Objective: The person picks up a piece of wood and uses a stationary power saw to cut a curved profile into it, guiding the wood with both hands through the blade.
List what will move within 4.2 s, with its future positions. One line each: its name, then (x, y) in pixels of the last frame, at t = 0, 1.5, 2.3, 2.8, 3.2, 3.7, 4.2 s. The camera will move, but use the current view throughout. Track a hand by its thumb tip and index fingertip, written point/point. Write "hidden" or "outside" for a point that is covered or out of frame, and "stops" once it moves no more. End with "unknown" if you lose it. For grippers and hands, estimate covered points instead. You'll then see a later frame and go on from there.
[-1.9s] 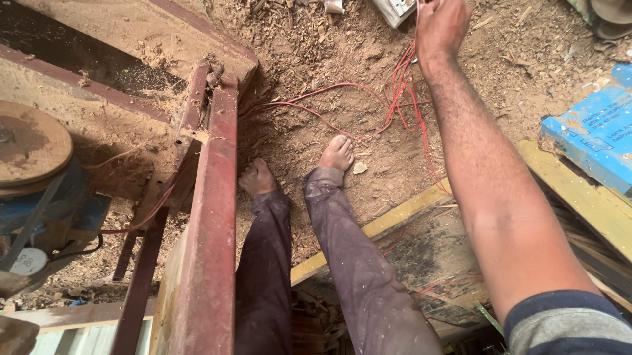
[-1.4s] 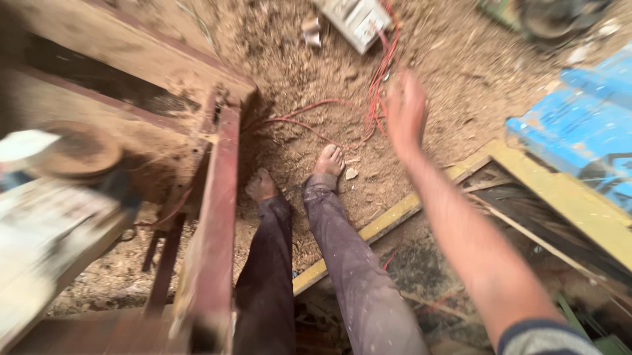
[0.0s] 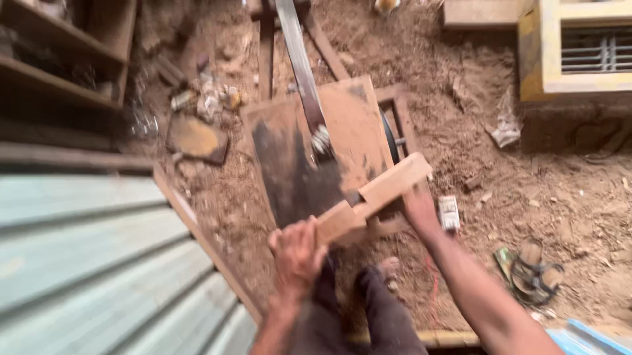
notched wooden plank: (357, 205) (345, 192) (318, 194) (315, 190) stops
left hand: (328, 248)/(312, 219) (293, 218)/(290, 188) (267, 240)/(264, 208) (272, 242)/(263, 205) stops
right hand: (400, 190)/(399, 185) (424, 173)/(418, 171) (355, 152)/(359, 167) (345, 147)/(351, 160) (342, 146)/(350, 159) stops

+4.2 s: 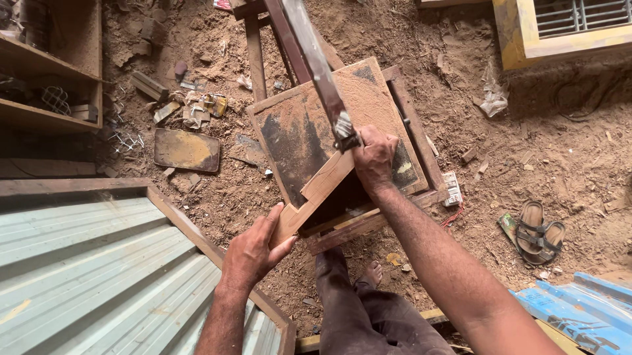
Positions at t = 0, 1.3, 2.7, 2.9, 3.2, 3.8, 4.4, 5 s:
left hand: (295, 242)/(278, 205) (298, 239)/(278, 201) (307, 245)/(282, 209) (312, 246)/(286, 213) (318, 247)/(290, 216) (322, 247)/(292, 218) (325, 247)/(295, 222) (332, 247)/(302, 221)
right hand: (350, 130)/(357, 145) (348, 119)/(359, 136) (338, 122)/(340, 132) (342, 121)/(344, 132) (338, 122)/(343, 133) (335, 123)/(339, 134) (334, 123)/(341, 133) (334, 121)/(336, 129)

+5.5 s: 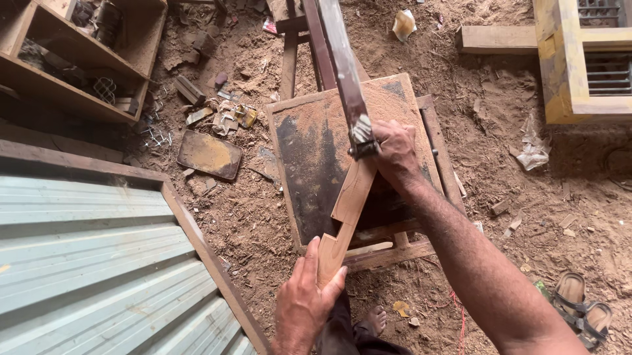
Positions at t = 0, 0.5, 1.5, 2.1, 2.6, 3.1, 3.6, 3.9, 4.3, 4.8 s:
left hand: (342, 272)/(312, 238) (347, 272)/(315, 239) (354, 273)/(320, 241) (359, 271)/(323, 241) (362, 272)/(326, 244) (365, 270)/(327, 244) (368, 271)/(331, 245) (369, 270)/(331, 245) (372, 270)/(334, 244) (375, 268)/(335, 243)

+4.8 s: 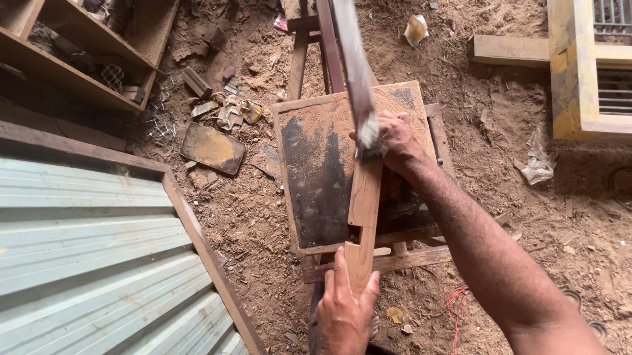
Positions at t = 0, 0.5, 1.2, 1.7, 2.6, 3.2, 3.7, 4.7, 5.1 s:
right hand: (360, 136)/(360, 138) (358, 139)/(365, 141) (358, 138)/(362, 142) (359, 137)/(361, 142) (375, 139)/(374, 150) (378, 147)/(375, 144) (375, 146)/(376, 140) (375, 141)/(371, 136) (371, 141)/(369, 135)

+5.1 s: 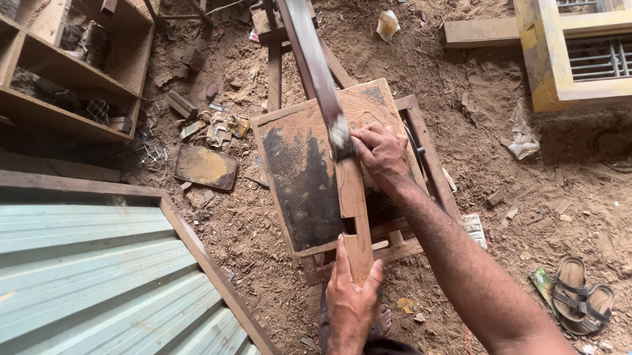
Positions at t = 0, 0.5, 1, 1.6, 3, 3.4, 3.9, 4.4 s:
notched wooden plank: (354, 200) (353, 200) (355, 199) (356, 197) (359, 195) stops
left hand: (378, 260)/(335, 234) (378, 259)/(336, 235) (383, 259)/(339, 234) (387, 255)/(341, 234) (394, 251)/(347, 232) (396, 249)/(347, 232) (399, 246)/(347, 230) (402, 243)/(349, 228)

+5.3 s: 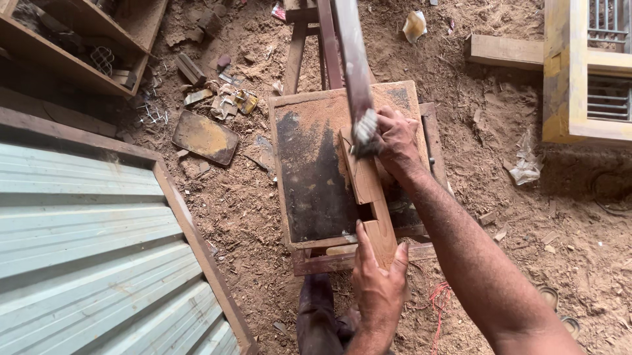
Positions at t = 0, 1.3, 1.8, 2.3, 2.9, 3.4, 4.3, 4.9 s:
left hand: (405, 246)/(351, 225) (417, 245)/(357, 224) (323, 157)/(316, 145) (351, 135)/(344, 136) (347, 132)/(341, 135) (346, 131)/(339, 134) (348, 129)/(341, 133) (350, 126)/(342, 131)
right hand: (364, 132)/(366, 134) (362, 133)/(363, 131) (355, 135)/(363, 133) (361, 137)/(362, 131) (375, 260)/(390, 227) (379, 258)/(391, 228) (379, 257)/(392, 225) (381, 254)/(394, 222)

